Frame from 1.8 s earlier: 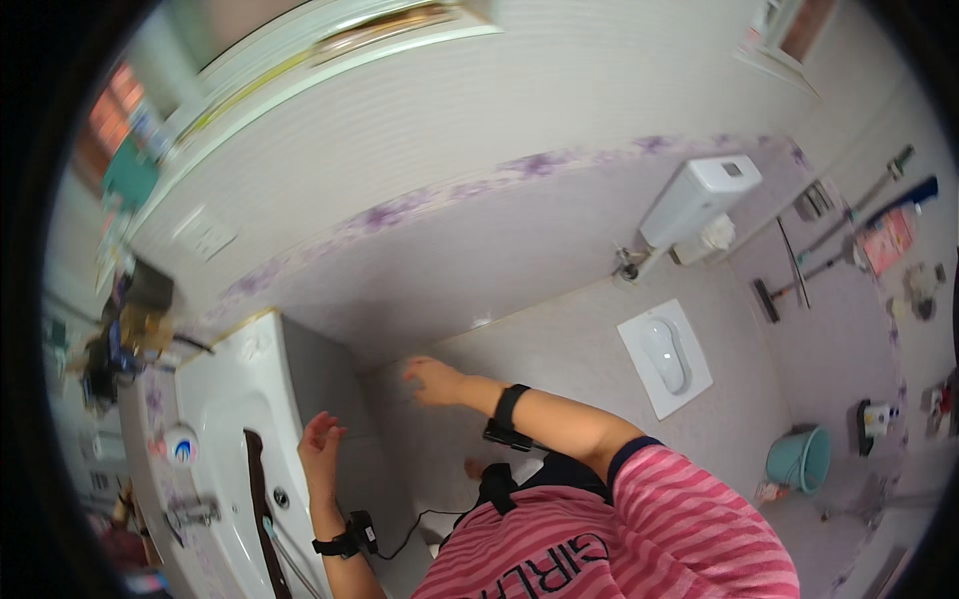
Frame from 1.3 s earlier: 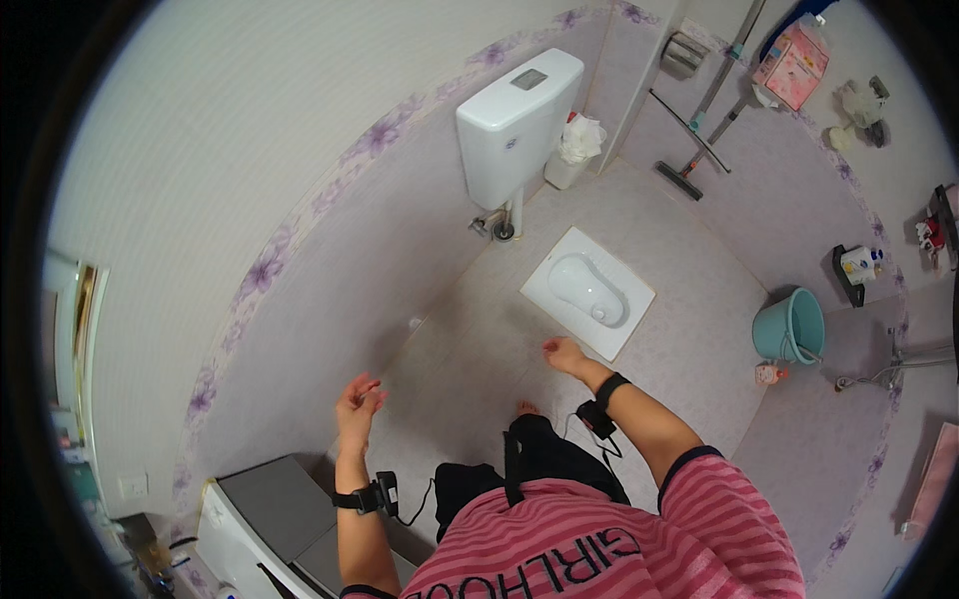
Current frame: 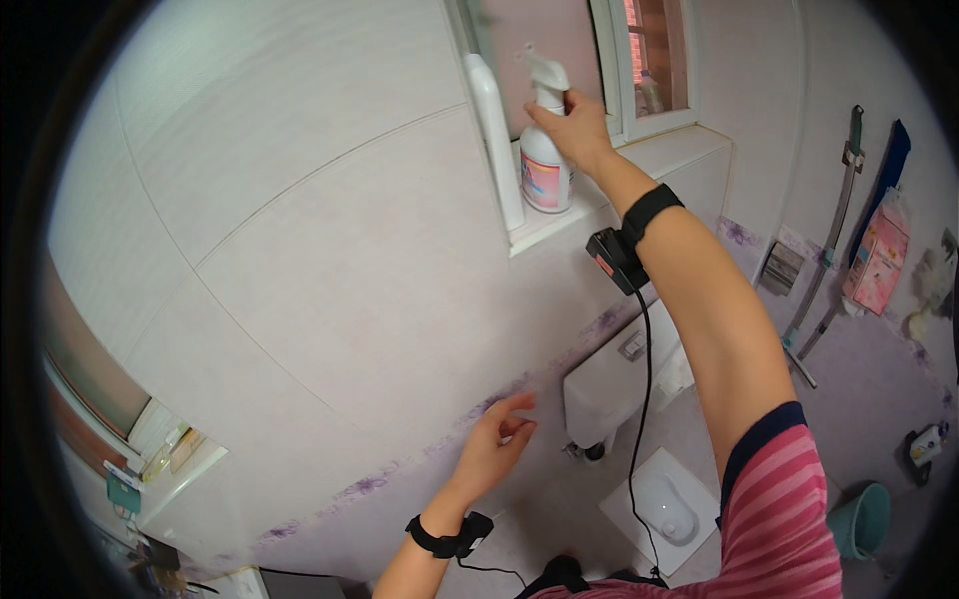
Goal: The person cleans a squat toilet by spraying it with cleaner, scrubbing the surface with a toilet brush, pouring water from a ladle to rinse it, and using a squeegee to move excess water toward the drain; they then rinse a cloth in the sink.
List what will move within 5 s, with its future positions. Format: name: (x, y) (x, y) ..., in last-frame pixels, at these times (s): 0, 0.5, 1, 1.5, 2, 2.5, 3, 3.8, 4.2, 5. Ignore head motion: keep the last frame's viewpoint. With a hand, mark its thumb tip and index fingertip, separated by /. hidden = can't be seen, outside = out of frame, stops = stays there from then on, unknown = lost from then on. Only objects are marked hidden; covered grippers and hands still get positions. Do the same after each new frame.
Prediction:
white spray bottle with pink label: (545, 153) (743, 416) (743, 533) (735, 529) (743, 544) (736, 559) (722, 546) (736, 535) (739, 431) (516, 175)
left hand: (531, 427)/(531, 401) (660, 466)/(666, 452) (682, 505)/(686, 497) (675, 516)/(676, 508) (675, 531)/(678, 523) (690, 537)/(690, 530) (689, 538)/(690, 530) (669, 531)/(668, 514) (650, 450)/(641, 412) (523, 353)/(511, 310)
right hand: (529, 110)/(544, 103) (750, 396)/(749, 382) (741, 515)/(743, 510) (731, 525)/(732, 517) (739, 537)/(740, 529) (740, 560)/(738, 551) (725, 549)/(726, 536) (728, 528)/(739, 514) (739, 412)/(736, 400) (480, 122)/(487, 128)

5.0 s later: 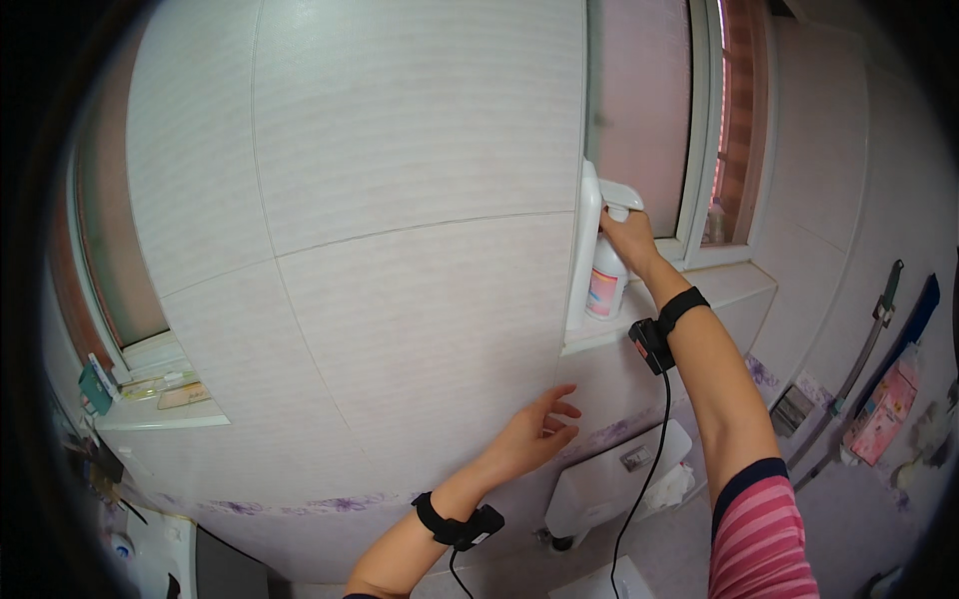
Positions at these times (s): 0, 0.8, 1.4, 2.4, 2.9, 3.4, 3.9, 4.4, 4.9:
white spray bottle with pink label: (608, 268) (632, 263) (632, 263) hidden hidden hidden hidden hidden hidden
toilet brush with black bristles: hidden hidden hidden hidden (596, 536) (604, 542) (653, 595) outside outside
left hand: (573, 431)/(573, 391) (556, 496)/(559, 473) (608, 457)/(603, 427) (567, 557)/(567, 548) (585, 555)/(587, 549) (616, 556)/(619, 551) (660, 579)/(654, 573) (643, 590)/(639, 585) (639, 583)/(636, 578)
right hand: (595, 211)/(598, 217) (648, 449)/(640, 455) (655, 439)/(657, 434) (609, 520)/(601, 518) (613, 518)/(610, 516) (639, 546)/(634, 542) outside outside outside

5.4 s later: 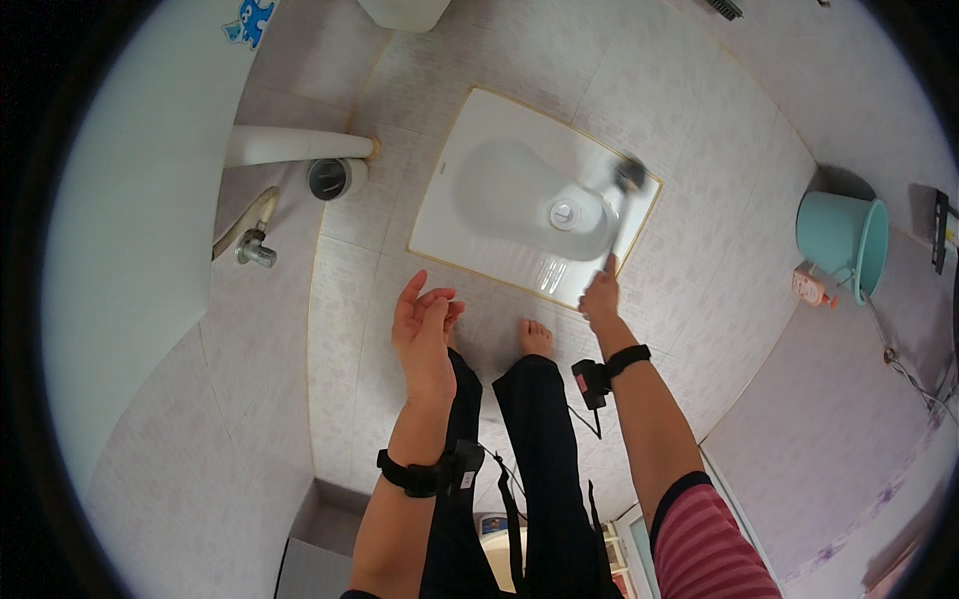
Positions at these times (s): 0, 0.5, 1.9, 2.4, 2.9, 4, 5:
toilet brush with black bristles: (619, 222) (517, 156) (626, 247) (482, 180) (486, 187) (479, 323) (623, 401)
left hand: (437, 301)/(424, 276) (422, 288)/(407, 262) (419, 317)/(406, 289) (409, 328)/(394, 301) (417, 321)/(402, 295) (422, 492)/(400, 466) (497, 558)/(476, 539)
right hand: (591, 266)/(596, 249) (532, 234)/(536, 206) (600, 274)/(605, 260) (524, 233)/(523, 199) (529, 258)/(516, 219) (541, 365)/(518, 337) (654, 427)/(642, 404)

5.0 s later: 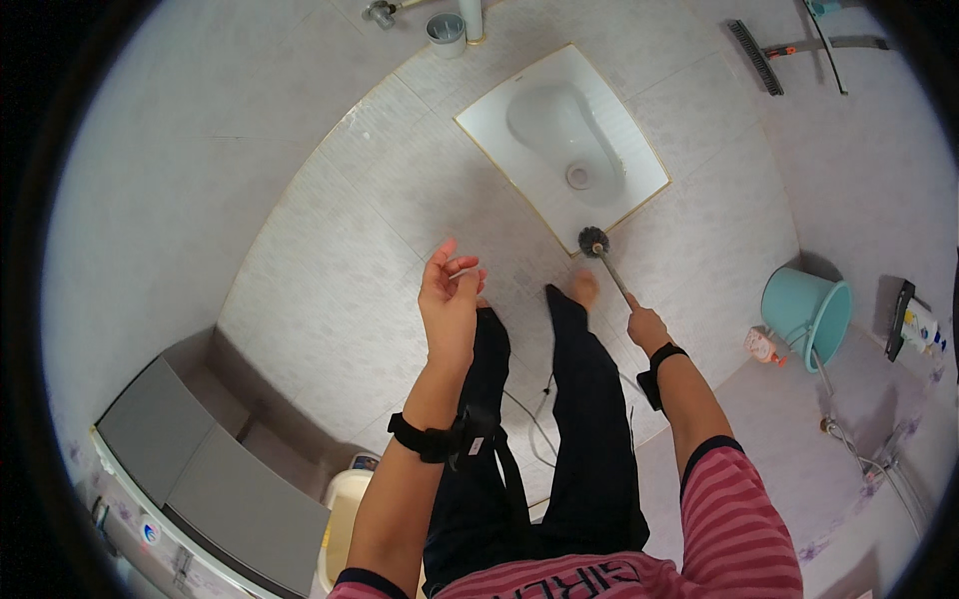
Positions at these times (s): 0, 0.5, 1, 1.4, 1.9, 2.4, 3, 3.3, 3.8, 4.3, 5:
toilet brush with black bristles: (614, 277) (685, 235) (732, 212) (703, 218) (716, 240) (715, 244) (738, 232) (694, 138) (700, 153) (694, 171) (691, 221)
left hand: (475, 271)/(460, 243) (619, 269)/(601, 248) (717, 272)/(698, 251) (710, 287)/(689, 268) (678, 319)/(649, 301) (711, 303)/(687, 290) (749, 258)/(727, 249) (736, 259)/(714, 250) (733, 269)/(714, 260) (716, 277)/(697, 269) (718, 291)/(703, 284)
right hand: (634, 316)/(629, 290) (689, 280)/(693, 260) (739, 265)/(737, 241) (726, 273)/(722, 249) (717, 282)/(712, 259) (743, 283)/(735, 264) (770, 249)/(757, 233) (732, 180)/(721, 160) (740, 194)/(728, 175) (734, 203)/(724, 184) (727, 207)/(709, 202)

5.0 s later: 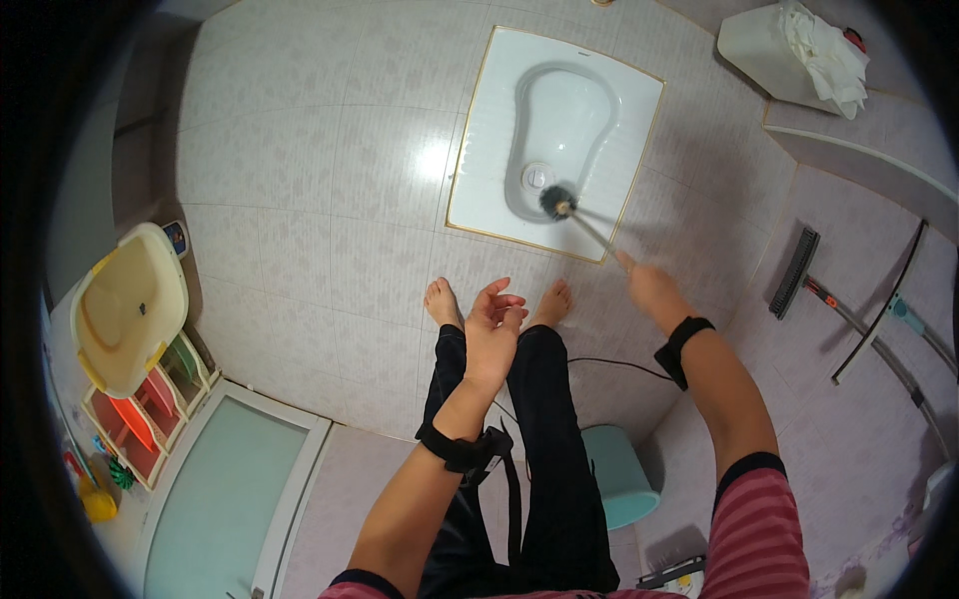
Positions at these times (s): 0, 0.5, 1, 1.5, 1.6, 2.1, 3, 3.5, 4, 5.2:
toilet brush with black bristles: (590, 232) (572, 234) (523, 200) (530, 208) (533, 170) (484, 234) (473, 197) (488, 216) (559, 40) (646, 98)
left hand: (518, 306)/(512, 282) (492, 291)/(467, 257) (483, 287)/(458, 259) (476, 282)/(454, 252) (476, 284)/(454, 254) (454, 291)/(431, 263) (450, 287)/(428, 258) (431, 250)/(408, 222) (447, 187)/(421, 159) (482, 211)/(460, 179)
right hand: (643, 261)/(629, 237) (620, 275)/(609, 250) (529, 229)/(531, 212) (547, 245)/(549, 226) (536, 222)/(542, 205) (528, 283)/(525, 253) (537, 259)/(526, 223) (555, 258)/(534, 228) (587, 99)/(588, 72) (648, 159)/(659, 131)

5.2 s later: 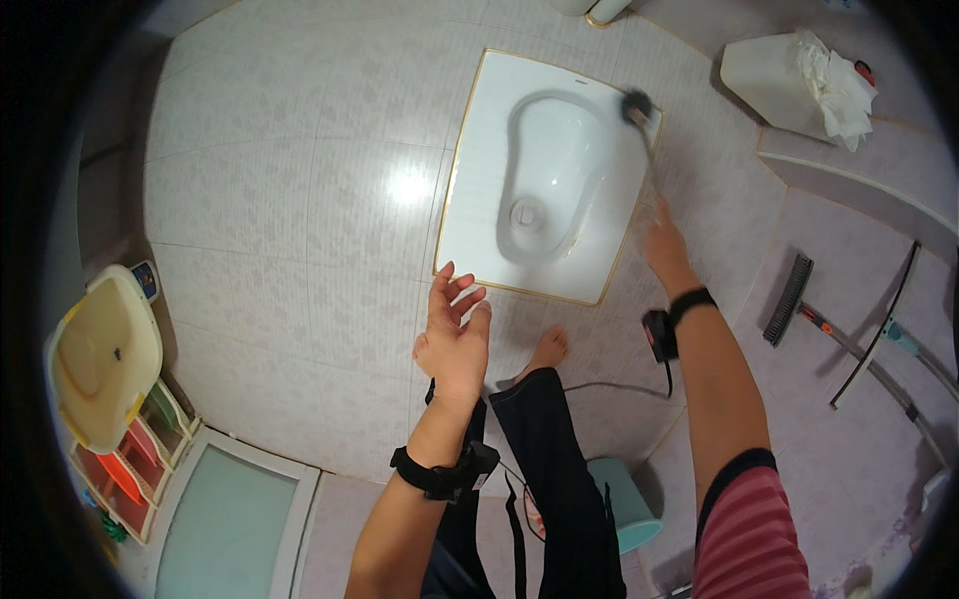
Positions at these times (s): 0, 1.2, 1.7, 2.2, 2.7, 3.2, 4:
toilet brush with black bristles: (650, 156) (573, 247) (547, 148) (549, 154) (573, 158) (546, 199) (530, 290)
left hand: (484, 309)/(454, 268) (503, 328)/(478, 299) (482, 302)/(460, 275) (498, 287)/(476, 259) (508, 289)/(482, 258) unknown
right hand: (651, 225)/(662, 193) (613, 271)/(605, 247) (548, 183)/(543, 183) (551, 203)/(560, 184) (577, 214)/(580, 198) (556, 268)/(561, 246) (544, 322)/(548, 295)

